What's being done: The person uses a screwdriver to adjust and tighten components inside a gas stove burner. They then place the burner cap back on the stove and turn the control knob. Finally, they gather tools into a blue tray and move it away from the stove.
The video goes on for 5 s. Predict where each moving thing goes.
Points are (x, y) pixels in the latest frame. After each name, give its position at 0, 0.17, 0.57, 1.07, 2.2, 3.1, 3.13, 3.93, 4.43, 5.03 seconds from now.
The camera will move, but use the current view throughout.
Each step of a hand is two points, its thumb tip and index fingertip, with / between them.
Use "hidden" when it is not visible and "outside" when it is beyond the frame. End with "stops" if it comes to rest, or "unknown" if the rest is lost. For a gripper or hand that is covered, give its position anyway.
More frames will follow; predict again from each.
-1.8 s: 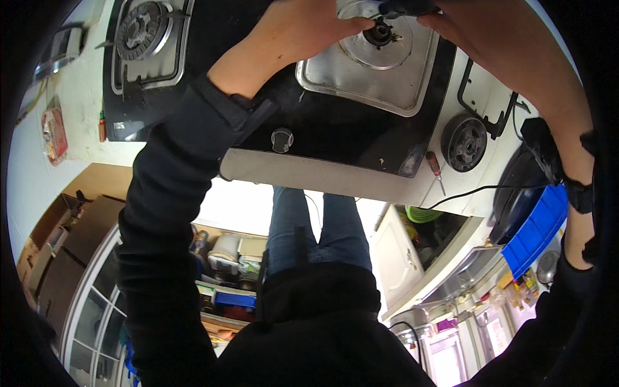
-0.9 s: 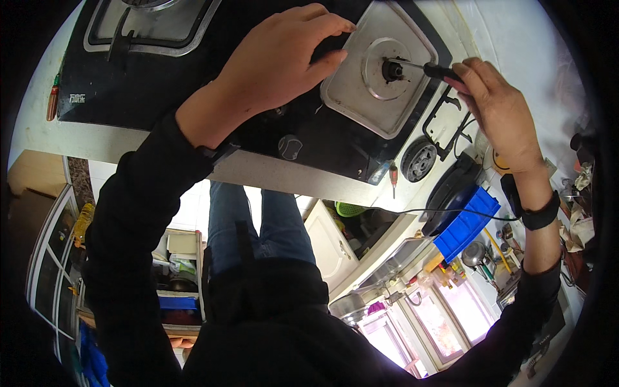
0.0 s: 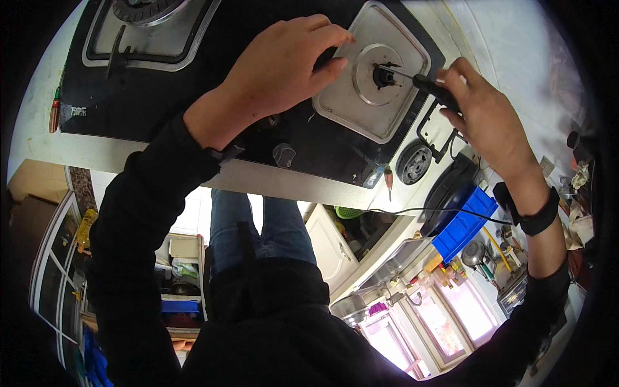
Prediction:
large screwdriver with black and red handle: (424, 83) (423, 77) (429, 86) (423, 72) (420, 75) (423, 80) (422, 80) (423, 77) (461, 97) (422, 203)
left hand: (339, 59)/(345, 40) (335, 58)/(339, 39) (339, 63)/(344, 44) (348, 65)/(354, 47) (349, 61)/(354, 42) (342, 63)/(349, 44) (342, 62)/(348, 43) (341, 73)/(345, 57) (364, 97)/(374, 80) (425, 133)/(425, 127)
right hand: (442, 101)/(444, 78) (449, 96)/(448, 78) (447, 98)/(450, 81) (442, 93)/(444, 80) (446, 91)/(439, 72) (437, 88)/(437, 75) (440, 91)/(436, 71) (440, 90)/(442, 78) (479, 125)/(475, 118) (422, 219)/(417, 212)

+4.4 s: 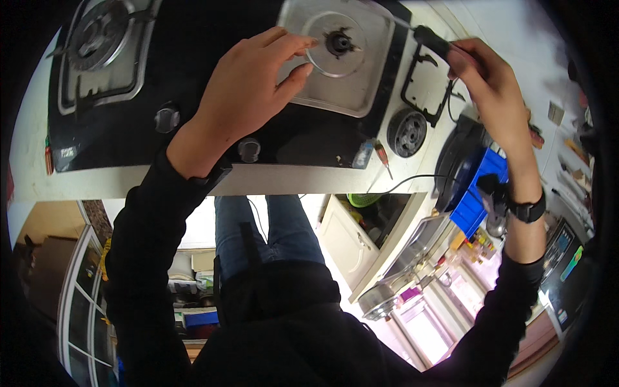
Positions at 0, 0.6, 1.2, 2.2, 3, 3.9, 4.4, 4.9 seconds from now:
large screwdriver with black and red handle: (426, 38) (427, 176) (425, 177) (378, 154) (399, 138) (443, 104) (440, 97) (444, 63)
small dark screw: hidden (419, 101) hidden (341, 97) (357, 87) (337, 43) (352, 25) (349, 31)
left hand: (307, 68)/(313, 46) (410, 96)/(408, 89) (419, 95)/(417, 87) (326, 98)/(338, 91) (347, 85)/(356, 80) (334, 46)/(334, 39) (355, 27)/(354, 22) (358, 36)/(354, 27)
right hand: (455, 63)/(452, 59) (429, 193)/(423, 186) (427, 196)/(422, 188) (387, 180)/(396, 164) (408, 166)/(423, 147) (457, 139)/(473, 122) (454, 129)/(469, 117) (461, 93)/(474, 76)

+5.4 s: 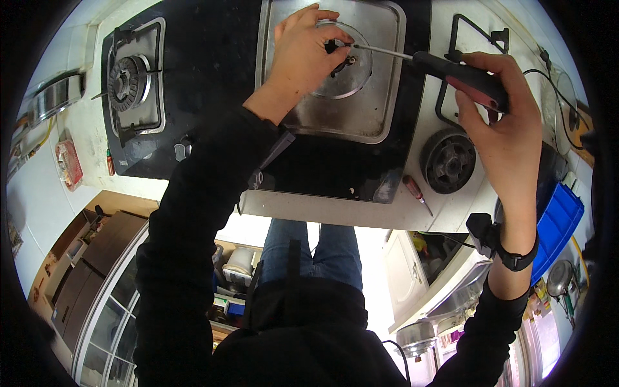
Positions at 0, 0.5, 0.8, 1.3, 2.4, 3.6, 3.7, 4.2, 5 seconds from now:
large screwdriver with black and red handle: (427, 62) (420, 55) (418, 50) (419, 43) (431, 51) (429, 114) (432, 123) (411, 127) (387, 110)
small dark screw: (350, 45) (349, 47) (350, 45) (344, 47) hidden hidden hidden (348, 93) (344, 83)
left hand: (344, 48)/(347, 40) (346, 53)/(340, 43) (347, 53)/(341, 43) (345, 53)/(342, 42) (343, 47)/(343, 40) (332, 112)/(335, 104) (331, 106)/(336, 98) (331, 95)/(347, 87) (338, 89)/(346, 80)
right hand: (464, 94)/(469, 63) (456, 83)/(456, 53) (455, 70)/(445, 37) (449, 57)/(464, 43) (453, 65)/(462, 42) (466, 153)/(480, 126) (464, 166)/(480, 139) (444, 170)/(456, 140) (427, 155)/(413, 117)

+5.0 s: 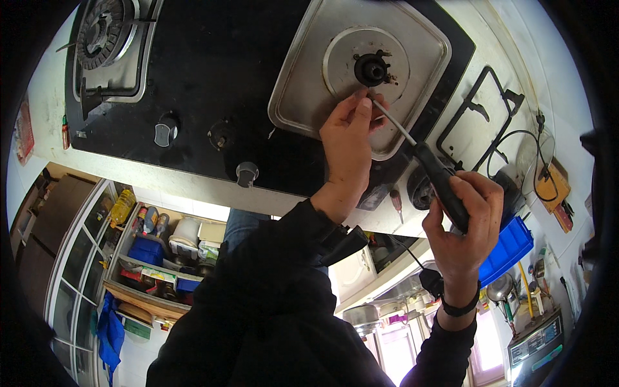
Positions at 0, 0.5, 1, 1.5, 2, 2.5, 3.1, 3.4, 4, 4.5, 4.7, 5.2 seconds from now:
large screwdriver with black and red handle: (423, 153) (434, 170) (434, 172) (426, 165) (429, 166) (428, 166) (432, 157) (428, 152) (424, 147) (425, 147) (424, 148) (421, 140)
small dark screw: (369, 95) (371, 92) (383, 108) (376, 101) stops
left hand: (363, 99)/(370, 91) (369, 100)/(375, 99) (369, 108)/(386, 105) stops
right hand: (440, 198)/(453, 178) (450, 219)/(465, 202) (446, 220)/(459, 208) (441, 214)/(442, 201) (440, 218)/(442, 201) (442, 216)/(440, 199) (455, 218)/(441, 198) (452, 219)/(437, 188) (443, 209)/(455, 162) (445, 213)/(466, 159) (441, 219)/(463, 168) (434, 212)/(471, 167)

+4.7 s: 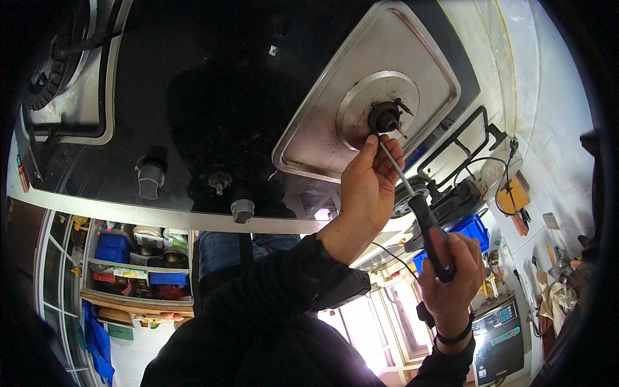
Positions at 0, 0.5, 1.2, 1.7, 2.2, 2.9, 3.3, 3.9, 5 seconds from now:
large screwdriver with black and red handle: (418, 203) (419, 201) (420, 201) (424, 199) (424, 198) (431, 193) (426, 195) (427, 188) (426, 189)
left hand: (368, 139)/(382, 138) (368, 138)/(382, 140) (367, 138)/(382, 138) (397, 164)/(415, 165) (410, 179)/(429, 187) (427, 184)/(429, 205) (432, 191)/(442, 211) (425, 194)/(434, 206) (427, 188)/(428, 210)
right hand: (421, 259)/(449, 237) (420, 264)/(455, 236) (419, 268)/(460, 233) (430, 254)/(472, 228) (432, 263)/(469, 228) (450, 253)/(477, 239) (441, 259)/(471, 239) (444, 257)/(475, 233) (442, 239)/(463, 208)

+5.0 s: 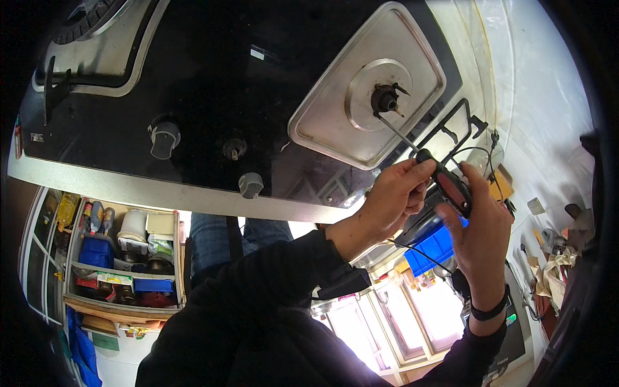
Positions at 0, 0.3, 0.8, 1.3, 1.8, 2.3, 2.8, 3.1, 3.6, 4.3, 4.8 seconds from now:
left hand: (425, 157)/(427, 178) (424, 160)/(430, 177) (421, 160)/(429, 178) (423, 158)/(435, 171) (420, 151)/(432, 169) (423, 147)/(425, 167) (426, 152)/(430, 169) (425, 149)/(432, 166) (429, 145)/(425, 168) (423, 141)/(429, 163) (421, 140)/(418, 162)
right hand: (443, 202)/(459, 169) (432, 203)/(448, 175) (437, 193)/(441, 175) (436, 199)/(437, 183) (432, 209)/(443, 181) (444, 203)/(456, 167) (440, 206)/(456, 172) (437, 196)/(448, 173) (441, 199)/(457, 175) (435, 198)/(449, 172) (441, 195)/(455, 164)

